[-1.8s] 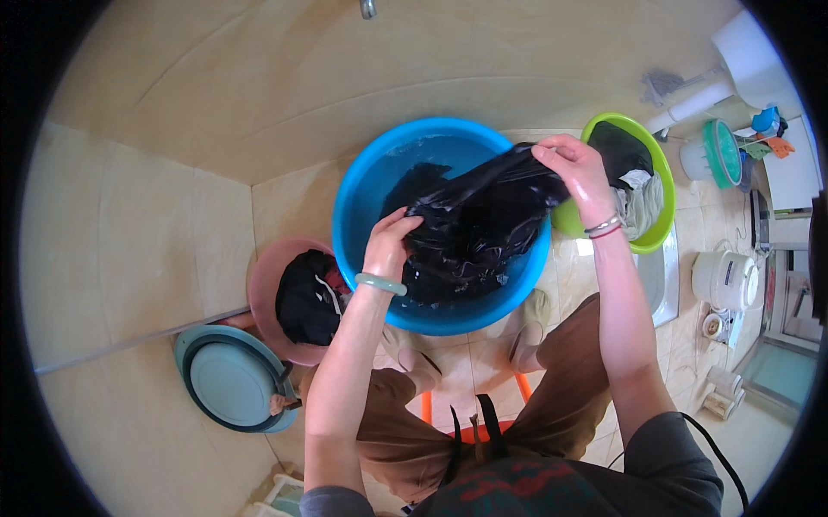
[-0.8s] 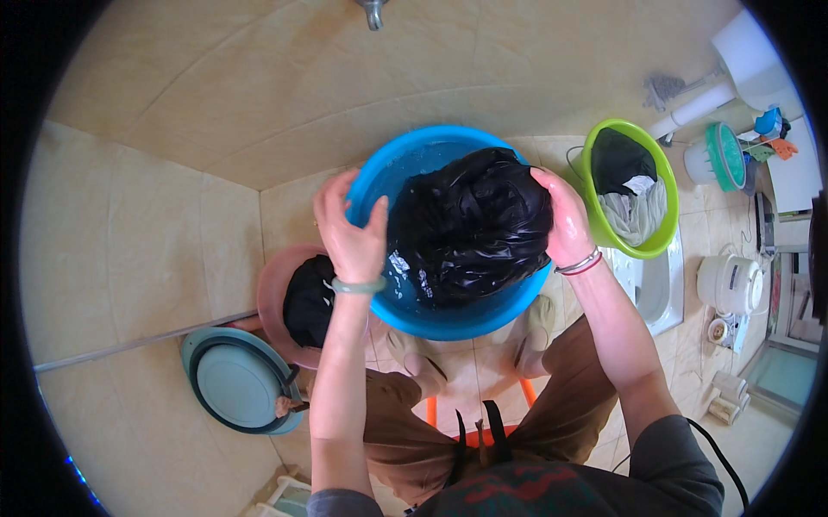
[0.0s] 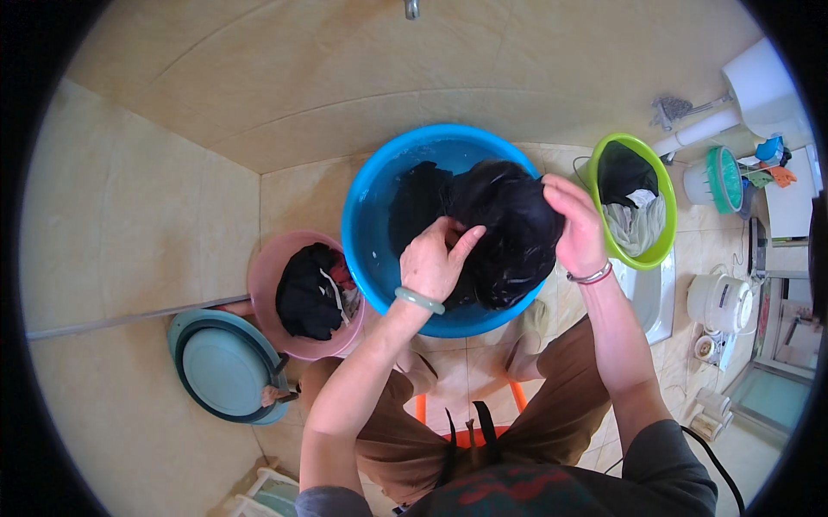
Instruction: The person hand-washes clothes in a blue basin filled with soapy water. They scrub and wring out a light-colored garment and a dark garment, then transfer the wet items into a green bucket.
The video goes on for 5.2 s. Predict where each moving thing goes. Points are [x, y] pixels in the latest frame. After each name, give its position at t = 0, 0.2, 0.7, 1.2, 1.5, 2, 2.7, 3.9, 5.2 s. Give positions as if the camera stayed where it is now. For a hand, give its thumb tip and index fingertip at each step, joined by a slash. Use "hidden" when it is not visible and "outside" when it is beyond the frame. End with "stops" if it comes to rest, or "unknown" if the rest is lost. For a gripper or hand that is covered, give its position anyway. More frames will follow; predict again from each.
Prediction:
wet black garment: [494, 230] [497, 234] [447, 232] [444, 228] [446, 230] [445, 222] [512, 235] [436, 223] [496, 232]
left hand: [479, 231]/[459, 236] [457, 221]/[452, 220] [407, 168]/[454, 169] [391, 176]/[422, 165] [407, 188]/[439, 176] [343, 186]/[361, 188] [471, 228]/[461, 219] [318, 195]/[329, 192] [430, 226]/[434, 215]
right hand: [548, 192]/[539, 192] [552, 182]/[537, 175] [487, 245]/[489, 228] [503, 221]/[498, 223] [464, 235]/[464, 228] [551, 203]/[537, 203] [573, 189]/[558, 193] [520, 223]/[526, 220] [565, 179]/[540, 168]

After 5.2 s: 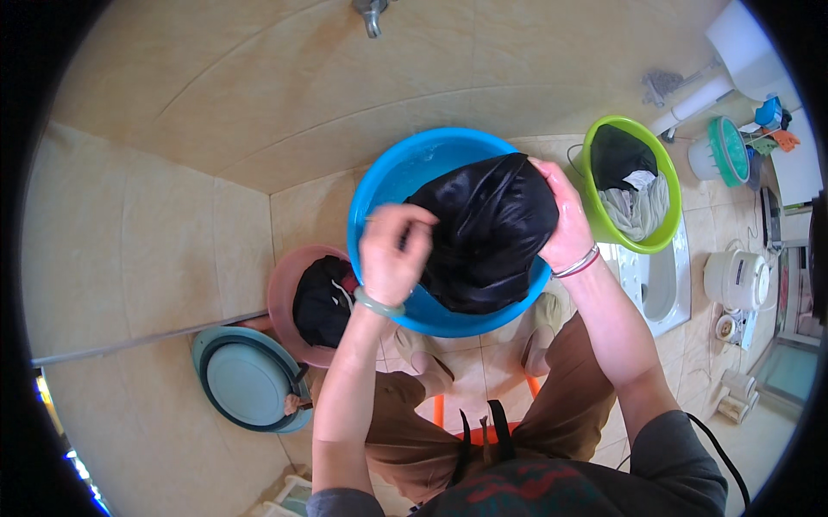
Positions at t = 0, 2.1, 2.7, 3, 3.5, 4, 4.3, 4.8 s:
wet black garment: [484, 230] [486, 221] [458, 229] [424, 235] [424, 224] [412, 212] [420, 217] [481, 224]
left hand: [421, 230]/[423, 220] [388, 196]/[384, 188] [386, 184]/[397, 182] [338, 196]/[367, 182] [460, 247]/[446, 212] [336, 216]/[366, 188] [334, 200]/[342, 184] [456, 255]/[418, 236]
right hand: [548, 169]/[520, 162] [570, 168]/[553, 164] [528, 182]/[532, 177] [470, 231]/[475, 207] [468, 238]/[445, 194] [494, 240]/[491, 208] [507, 195]/[511, 200] [525, 183]/[514, 170]

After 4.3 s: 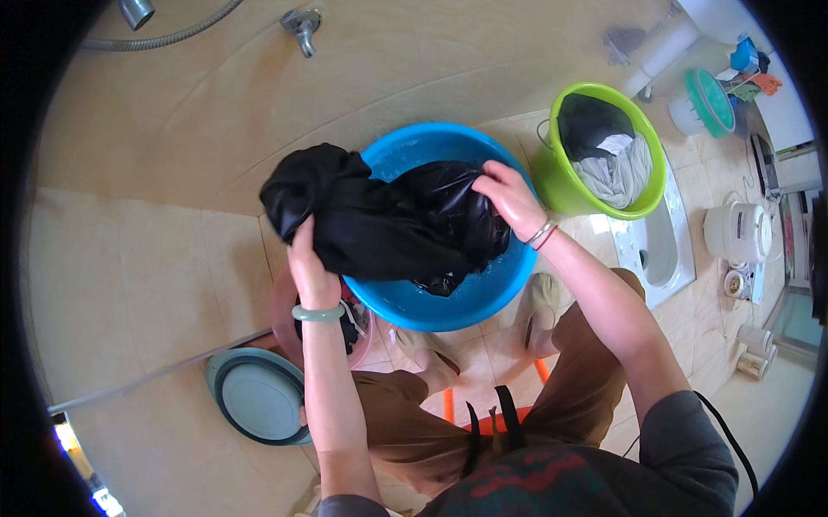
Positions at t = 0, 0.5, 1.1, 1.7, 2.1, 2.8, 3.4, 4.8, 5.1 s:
wet black garment: [388, 220] [449, 217] [447, 219] [444, 212] [423, 214] [427, 206] [449, 193] [406, 219] [392, 218]
left hand: [304, 217]/[311, 200] [430, 251]/[393, 238] [386, 234]/[376, 231] [429, 231]/[433, 230] [347, 200]/[379, 182] [376, 221]/[358, 210] [401, 219]/[407, 224] [323, 226]/[342, 200] [310, 245]/[325, 201]
right hand: [473, 183]/[478, 187] [483, 169]/[471, 158] [503, 154]/[505, 149] [482, 161]/[486, 161] [463, 211]/[466, 181] [490, 150]/[481, 152] [509, 107]/[494, 106] [454, 212]/[458, 189] [431, 227]/[433, 221]

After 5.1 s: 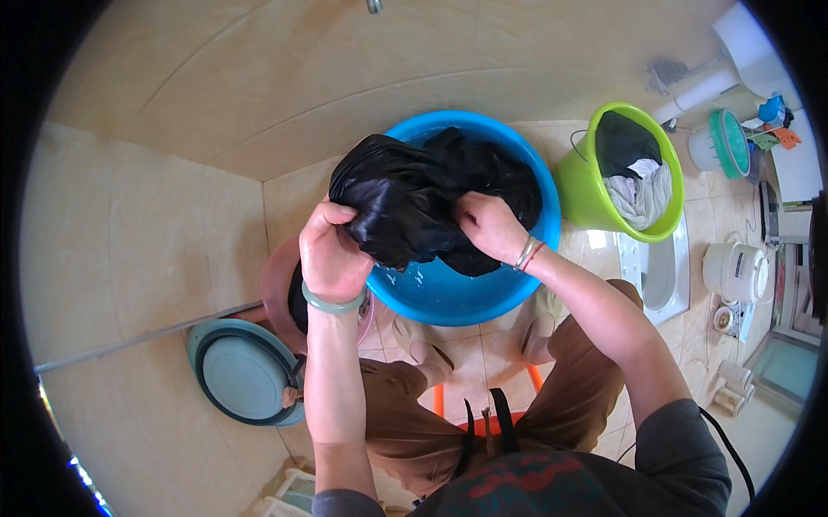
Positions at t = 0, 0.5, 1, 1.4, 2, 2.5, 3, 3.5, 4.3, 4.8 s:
wet black garment: [427, 200] [418, 202] [473, 197] [475, 190] [492, 197] [459, 203] [460, 207] [486, 215] [462, 223] [493, 198]
left hand: [340, 216]/[364, 169] [302, 216]/[317, 182] [462, 229]/[420, 163] [378, 200]/[381, 188] [420, 177]/[429, 176] [411, 167]/[439, 159] [409, 165]/[437, 160] [480, 245]/[445, 170] [417, 197]/[446, 188] [408, 260]/[409, 262]
right hand: [459, 217]/[460, 211] [503, 148]/[492, 147] [518, 155]/[501, 146] [574, 144]/[558, 140] [550, 140]/[537, 146] [486, 217]/[493, 195] [494, 204]/[490, 193] [499, 177]/[494, 169] [493, 201]/[498, 182] [533, 161]/[542, 148]

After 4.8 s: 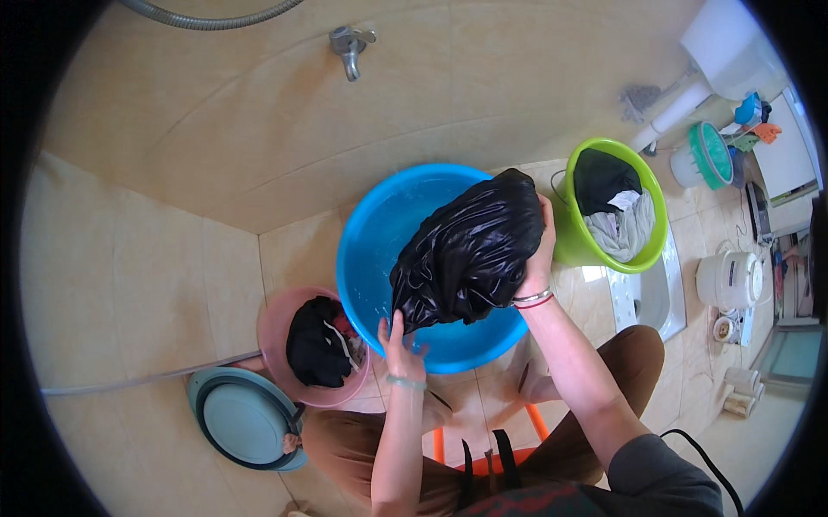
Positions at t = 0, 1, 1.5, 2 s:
wet black garment: [468, 252] [458, 310] [458, 286] [447, 305]
left hand: [394, 314]/[397, 315] [455, 332]/[484, 326] [461, 310]/[471, 308] [433, 290]/[456, 275]
right hand: [505, 211]/[513, 198] [462, 273]/[434, 273] [440, 259]/[441, 238] [446, 295]/[445, 267]

